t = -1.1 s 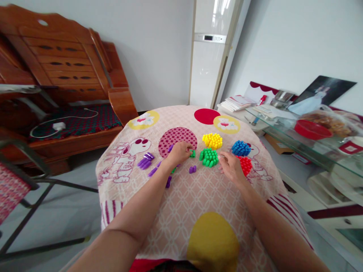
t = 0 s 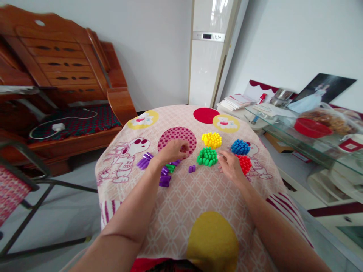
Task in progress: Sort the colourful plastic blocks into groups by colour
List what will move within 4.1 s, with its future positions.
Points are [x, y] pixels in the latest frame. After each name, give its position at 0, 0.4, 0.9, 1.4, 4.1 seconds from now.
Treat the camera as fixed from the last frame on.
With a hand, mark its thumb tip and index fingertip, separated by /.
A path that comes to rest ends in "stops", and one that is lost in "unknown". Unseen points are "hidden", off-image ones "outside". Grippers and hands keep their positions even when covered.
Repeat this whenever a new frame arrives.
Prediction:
green plastic block: [170, 168] [170, 168] [174, 163] [192, 150] hidden
left hand: [184, 156]/[187, 154] [171, 168]/[175, 161] [170, 164]/[176, 163] [195, 152]/[196, 153] [151, 150]/[157, 141]
right hand: [218, 156]/[215, 154] [218, 156]/[215, 154] [218, 156]/[215, 155] [217, 157]/[214, 154] [218, 194]/[211, 189]

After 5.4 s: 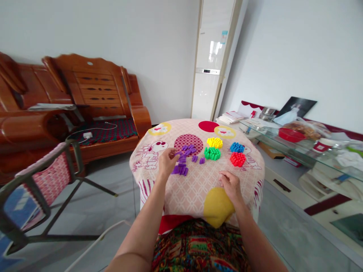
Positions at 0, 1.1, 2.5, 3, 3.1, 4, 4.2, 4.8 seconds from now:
purple plastic block: [178, 153] [222, 168] [220, 165] [223, 166] stops
purple plastic block: hidden [183, 156] [215, 169] [219, 163] stops
left hand: [179, 155]/[178, 151] [184, 159]/[188, 152] [205, 174]/[210, 167] [217, 169]/[221, 163] [217, 169]/[220, 162] [207, 158]/[211, 153] [185, 150]/[185, 147] [186, 152]/[188, 148]
right hand: [222, 175]/[218, 175] [224, 174]/[221, 173] [220, 173]/[218, 174] [226, 167]/[224, 169] [230, 167]/[227, 167] stops

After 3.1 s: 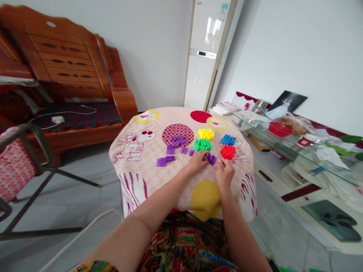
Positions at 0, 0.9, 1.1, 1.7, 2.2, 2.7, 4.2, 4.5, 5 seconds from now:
purple plastic block: [174, 139] [174, 139] [174, 139] [171, 141] [205, 158] [207, 159] hidden hidden hidden
purple plastic block: [170, 150] [170, 150] [170, 150] [170, 150] [170, 150] [170, 150] [209, 160] stops
left hand: [206, 162]/[210, 155] [197, 151]/[201, 146] [173, 142]/[173, 138] [174, 144]/[177, 139] [201, 159]/[207, 157] [201, 157]/[205, 153] [210, 167]/[208, 162] [206, 166]/[205, 159] [171, 158]/[173, 155]

